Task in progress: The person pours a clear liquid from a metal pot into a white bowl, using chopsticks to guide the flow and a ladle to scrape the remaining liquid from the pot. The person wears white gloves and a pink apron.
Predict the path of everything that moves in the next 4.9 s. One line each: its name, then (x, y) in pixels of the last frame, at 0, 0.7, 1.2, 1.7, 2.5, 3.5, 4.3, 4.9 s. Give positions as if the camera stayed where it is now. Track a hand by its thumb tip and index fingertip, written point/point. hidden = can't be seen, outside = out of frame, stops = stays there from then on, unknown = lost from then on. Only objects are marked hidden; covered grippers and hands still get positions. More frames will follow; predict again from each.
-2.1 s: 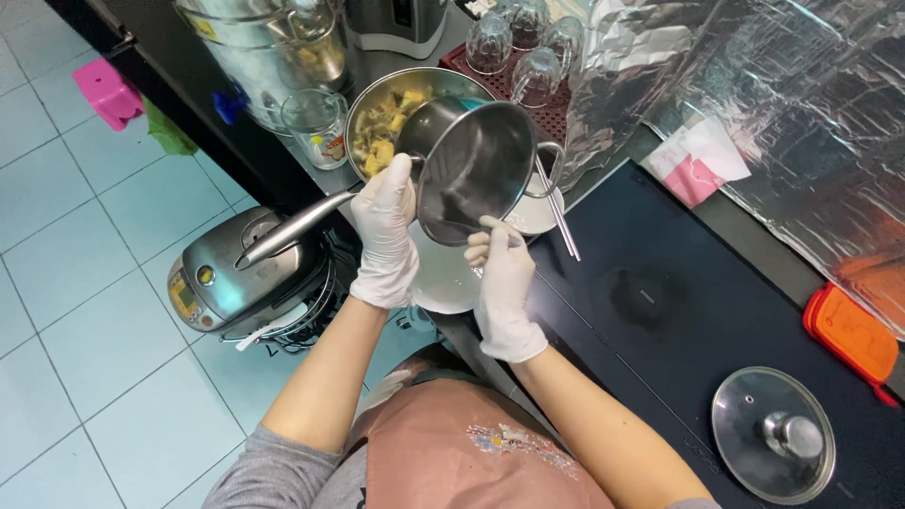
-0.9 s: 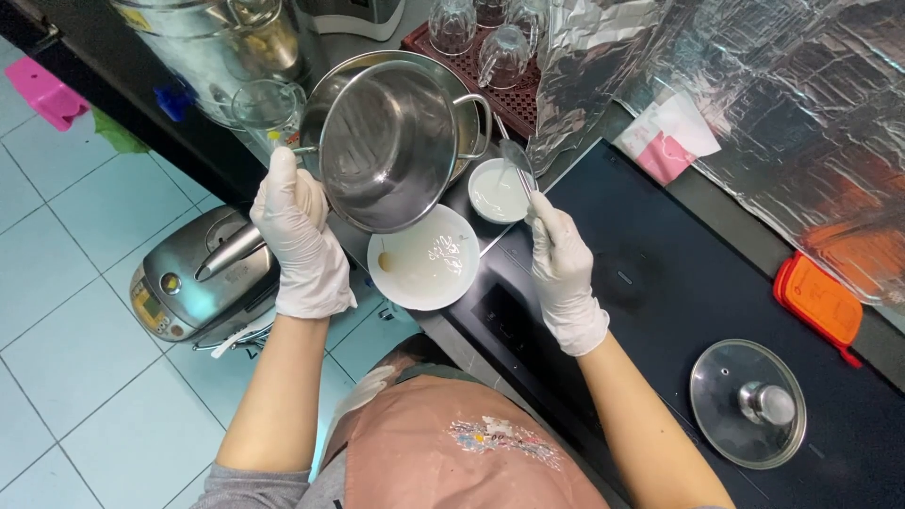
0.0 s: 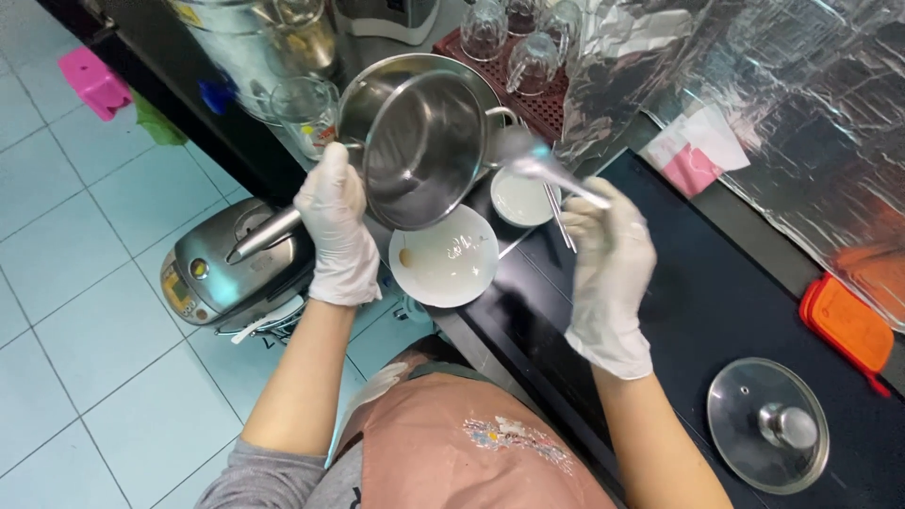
two-handled steel pot: (426, 148) (436, 151) (441, 163) (442, 169) (444, 164) (469, 158) (462, 147) (464, 159)
metal spoon: (546, 167) (470, 155) (480, 171) (479, 187) (485, 185) (447, 216) (449, 205) (430, 203)
left hand: (344, 150)/(344, 190) (354, 152)/(350, 204) (361, 161)/(350, 212) (353, 159)/(351, 205) (352, 160)/(327, 213) (357, 153)/(330, 205) (339, 144)/(311, 209) (352, 153)/(324, 216)
right hand: (614, 198)/(596, 180) (512, 178)/(501, 162) (525, 176)/(522, 162) (523, 167)/(520, 169) (504, 208)/(511, 195) (462, 264)/(447, 240) (461, 241)/(445, 220) (437, 243)/(427, 216)

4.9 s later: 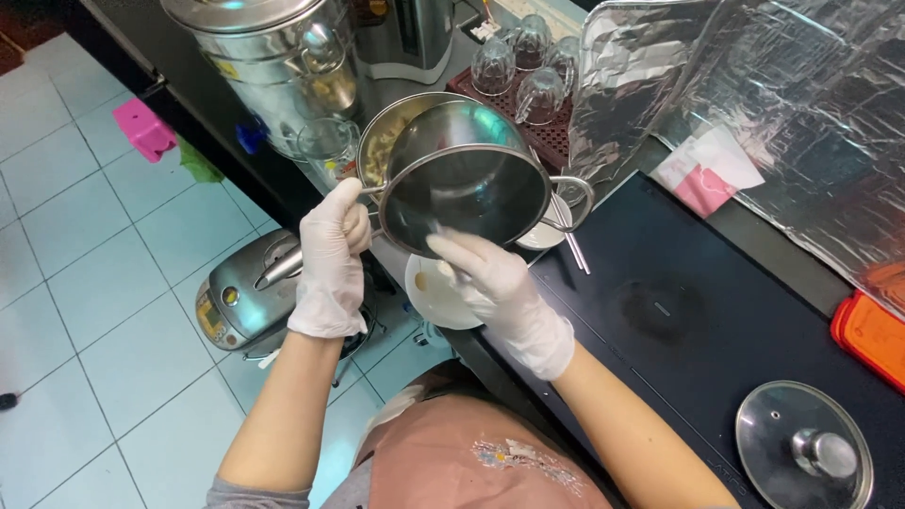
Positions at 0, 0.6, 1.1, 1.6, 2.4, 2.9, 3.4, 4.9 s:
two-handled steel pot: (464, 184) (459, 191) (456, 196) (462, 209) (449, 206) (440, 194) (446, 202) (461, 192)
metal spoon: (433, 226) (470, 258) (491, 249) (486, 270) (501, 230) (488, 266) (470, 284) (481, 224)
left hand: (360, 182)/(335, 240) (367, 195)/(348, 247) (371, 203)/(358, 246) (386, 208)/(377, 237) (375, 205)/(367, 239) (364, 198)/(357, 236) (369, 200)/(362, 237) (381, 194)/(368, 227)
right hand: (440, 263)/(429, 238) (484, 306)/(472, 287) (515, 284)/(510, 270) (525, 287)/(517, 280) (523, 246)/(523, 233) (521, 286)/(515, 275) (506, 292)/(495, 287) (529, 242)/(518, 234)

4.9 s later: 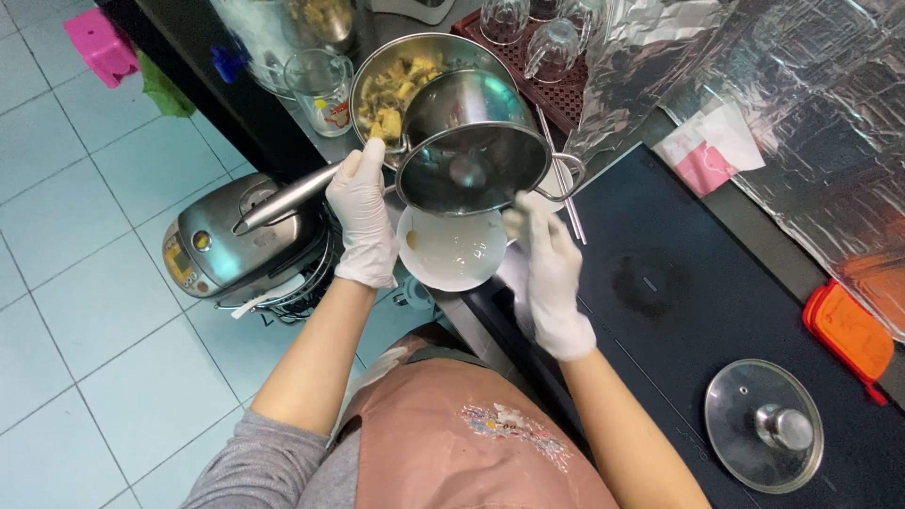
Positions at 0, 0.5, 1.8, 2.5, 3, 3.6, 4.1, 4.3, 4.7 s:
two-handled steel pot: (471, 147) (466, 143) (481, 121) (482, 125) (486, 116) (495, 128) (501, 133) (489, 127) (488, 136)
metal spoon: (488, 184) (465, 252) (464, 158) (522, 127) (479, 179) (514, 123) (488, 160) (488, 152) (487, 198)
left hand: (382, 141)/(366, 177) (373, 142)/(360, 183) (386, 94)/(369, 144) (401, 95)/(373, 139) (396, 106)/(386, 152) (392, 105)/(375, 153) (400, 106)/(379, 151) (393, 104)/(370, 148) (392, 113)/(368, 154)
right hand: (537, 207)/(525, 198) (512, 262)/(501, 255) (485, 199)/(470, 169) (537, 164)/(531, 132) (498, 219)/(491, 189) (521, 183)/(516, 145) (490, 238)/(502, 176) (496, 219)/(488, 182) (491, 238)/(483, 208)

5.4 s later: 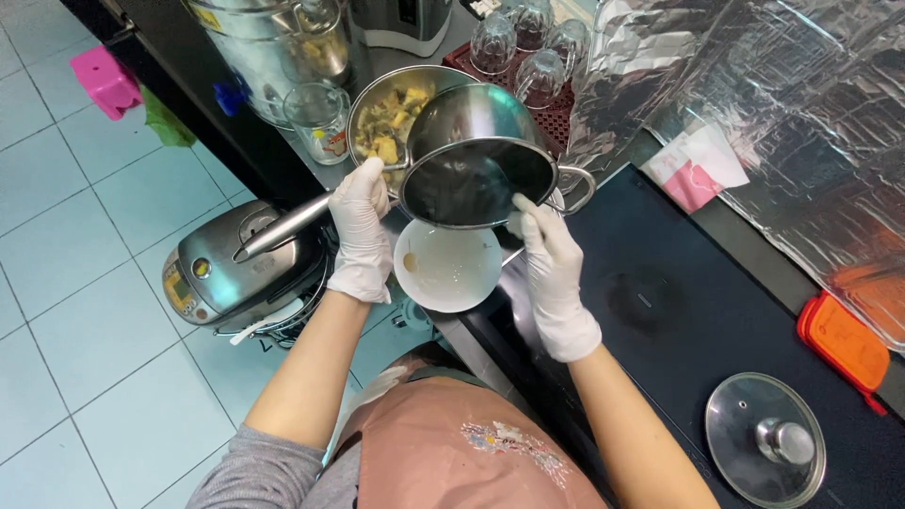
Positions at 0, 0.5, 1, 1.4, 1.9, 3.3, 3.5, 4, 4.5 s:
metal spoon: (505, 188) (488, 194) (468, 213) (478, 197) (490, 194) (487, 218) (481, 224) (485, 240) (456, 244)
right hand: (529, 214)/(524, 195) (506, 221)/(500, 200) (480, 249)/(470, 227) (490, 235)/(480, 211) (516, 223)/(507, 204) (526, 252)/(515, 237) (523, 256)/(511, 243) (519, 251)/(510, 242) (490, 255)/(479, 246)

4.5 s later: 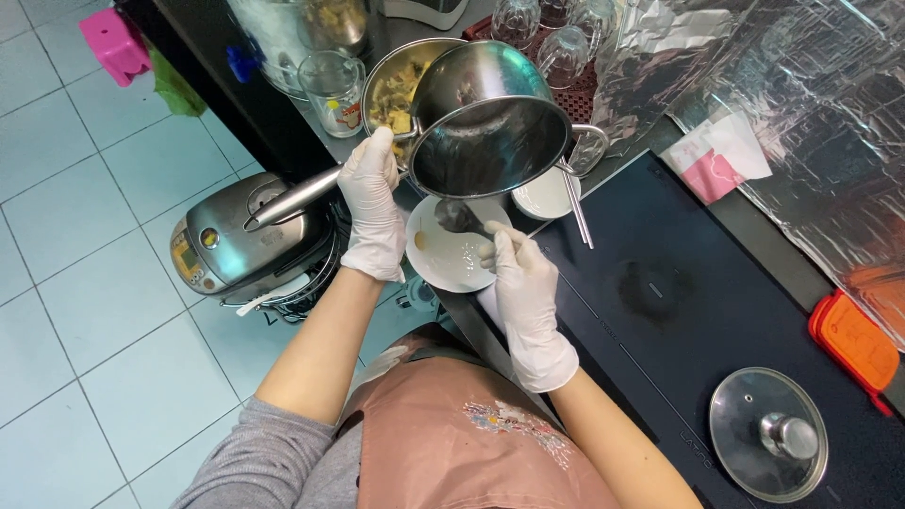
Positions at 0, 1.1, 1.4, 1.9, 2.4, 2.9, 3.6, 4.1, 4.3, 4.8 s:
two-handled steel pot: (489, 126) (474, 130) (476, 127) (478, 128) (495, 132) (483, 128) (476, 146) (473, 149) (470, 149) (479, 147)
metal spoon: (468, 222) (464, 216) (482, 218) (475, 203) (483, 162) (478, 230) (479, 252) (501, 203) (463, 255) (497, 190)
right hand: (503, 234)/(491, 225) (479, 224)/(475, 215) (511, 217)/(502, 216) (521, 208)/(507, 204) (531, 200)/(518, 185) (547, 245)/(525, 236) (525, 277)/(509, 265) (525, 239)/(513, 218) (498, 321)/(489, 303) (504, 243)/(512, 204)

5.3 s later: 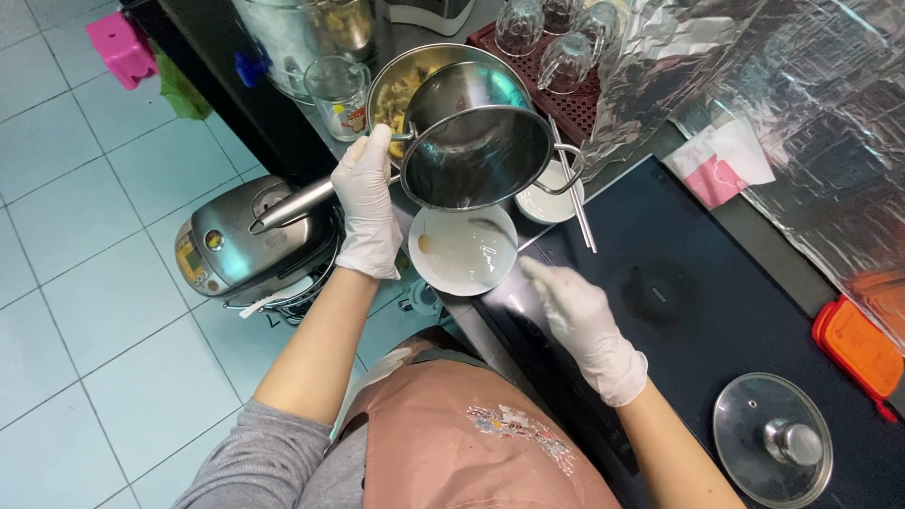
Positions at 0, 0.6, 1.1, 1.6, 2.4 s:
two-handled steel pot: (475, 140) (482, 144) (484, 144) (470, 96) (362, 143)
metal spoon: (498, 238) (502, 231) (474, 240) (506, 248) (497, 251)
left hand: (390, 127)/(379, 166) (398, 129)/(386, 168) (394, 132)/(390, 166) (331, 86)/(338, 155) (213, 160)/(219, 234)
right hand: (537, 283)/(521, 264) (529, 247)/(518, 236) (499, 259)/(490, 244) (533, 293)/(524, 273) (526, 284)/(522, 259)

